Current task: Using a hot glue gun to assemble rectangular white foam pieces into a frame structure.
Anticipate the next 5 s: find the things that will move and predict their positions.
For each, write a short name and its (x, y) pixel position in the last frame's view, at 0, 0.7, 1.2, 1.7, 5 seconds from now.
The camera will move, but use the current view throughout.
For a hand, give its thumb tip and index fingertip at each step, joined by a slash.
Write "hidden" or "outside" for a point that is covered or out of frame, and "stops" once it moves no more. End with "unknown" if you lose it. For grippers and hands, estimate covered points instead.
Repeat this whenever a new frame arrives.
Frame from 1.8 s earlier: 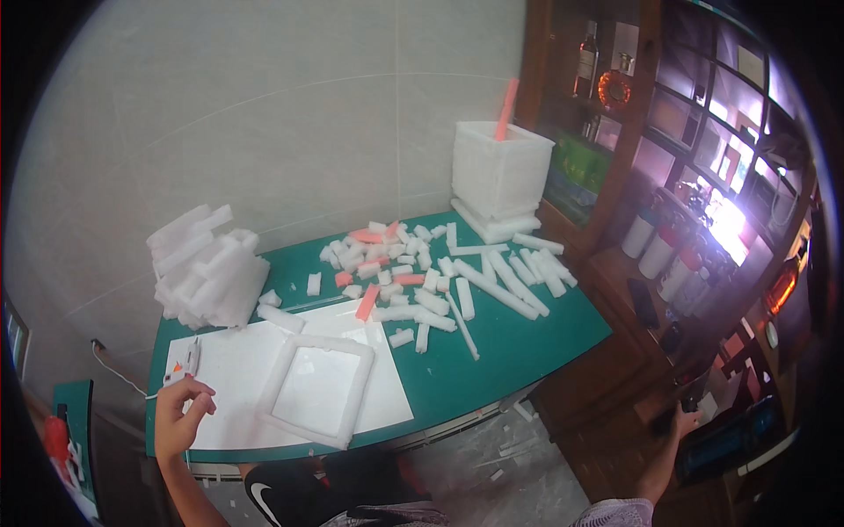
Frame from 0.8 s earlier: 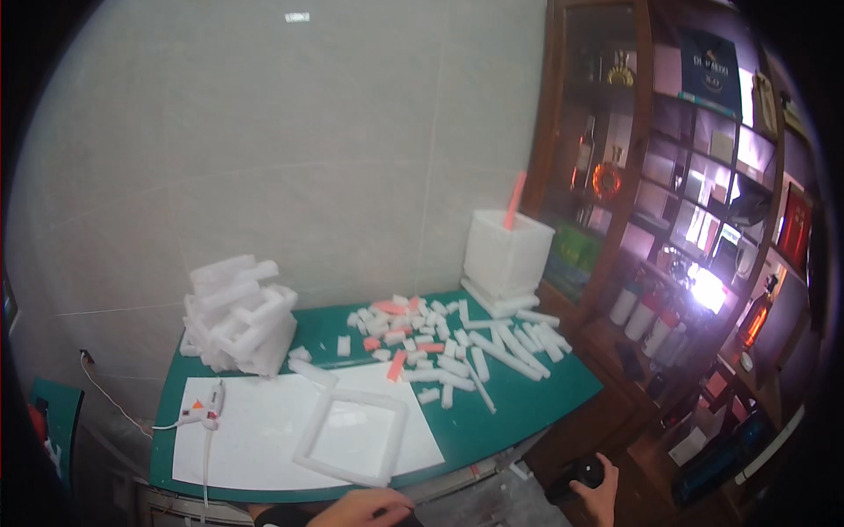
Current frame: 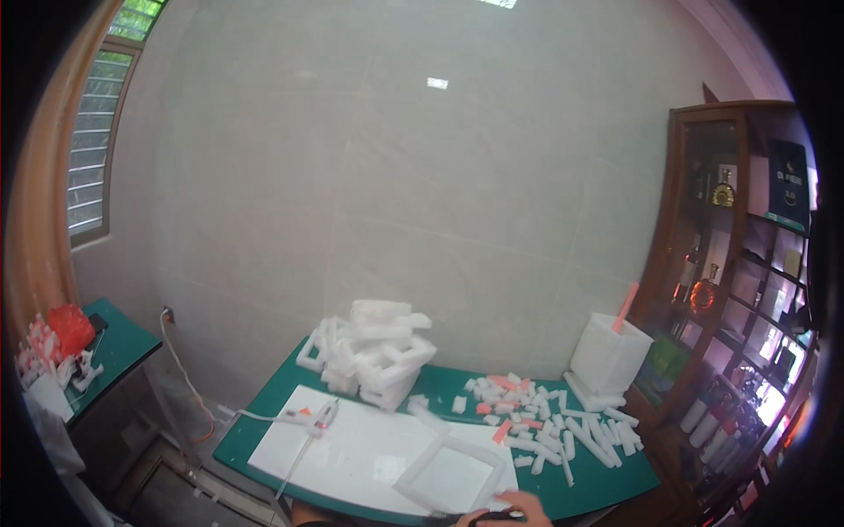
black drinking bottle: (497, 520) outside outside outside (675, 435)
right hand: outside/(486, 517) outside outside/(511, 518) outside (677, 470)/(702, 435)

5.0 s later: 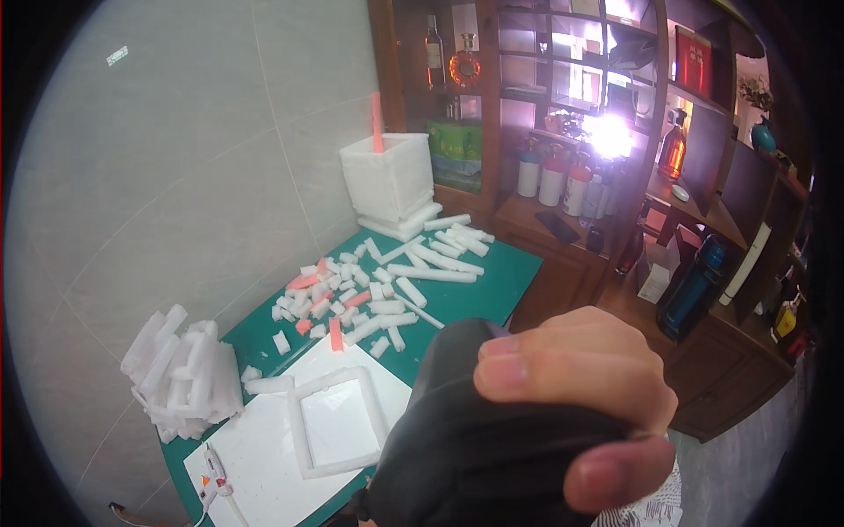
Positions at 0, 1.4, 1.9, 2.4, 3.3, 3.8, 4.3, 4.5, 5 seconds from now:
black drinking bottle: (481, 441) (545, 346) (538, 341) (536, 339) (536, 342) (543, 342) (563, 338) (583, 334) (618, 310)
left hand: (402, 483)/(397, 465) (405, 507)/(402, 491) (404, 504)/(401, 489) (409, 504)/(406, 489) (412, 500)/(411, 485) (418, 493)/(419, 481) (420, 490)/(419, 480) (424, 486)/(423, 473) (418, 488)/(416, 477)
right hand: (531, 513)/(572, 449) (545, 373)/(562, 292) (536, 368)/(557, 285) (529, 371)/(553, 288) (535, 363)/(561, 304) (539, 358)/(555, 322) (559, 345)/(581, 315) (577, 338)/(598, 314) (615, 300)/(633, 294)

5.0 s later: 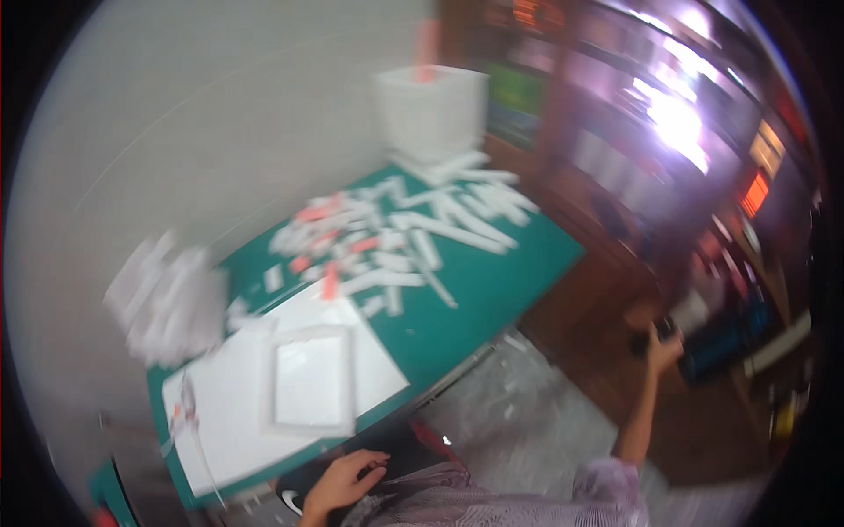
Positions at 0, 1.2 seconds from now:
black drinking bottle: (653, 335) (669, 307)
left hand: (383, 472)/(386, 459) (313, 432)/(310, 419)
right hand: (654, 324)/(674, 324) (666, 296)/(684, 304)

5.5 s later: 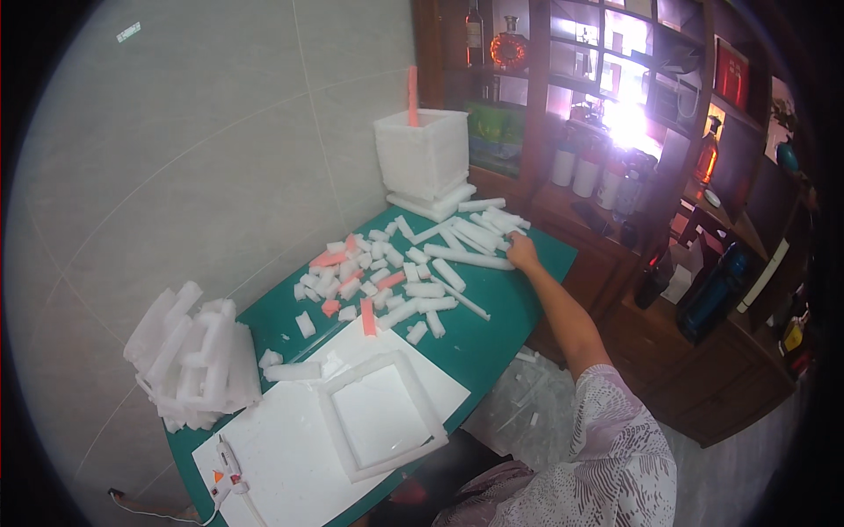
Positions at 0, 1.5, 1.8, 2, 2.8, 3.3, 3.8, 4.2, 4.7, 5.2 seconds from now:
thick white foam strip: (483, 236) (390, 287) (358, 358) (357, 356) (386, 327) (381, 350) (336, 341) (337, 340) (419, 272) (419, 280)
short white foam strip: (293, 372) (293, 372) (293, 372) (293, 372) (293, 372) (293, 372) (293, 372) (293, 372) (339, 358) (324, 370)
right hand: (509, 246)/(506, 237) (427, 291)/(413, 274) (394, 347)/(376, 336) (391, 346)/(374, 336) (416, 322)/(406, 313) (410, 340)/(399, 330) (377, 344)/(363, 337) (378, 341)/(361, 336) (447, 276)/(444, 268) (426, 312)/(420, 299)

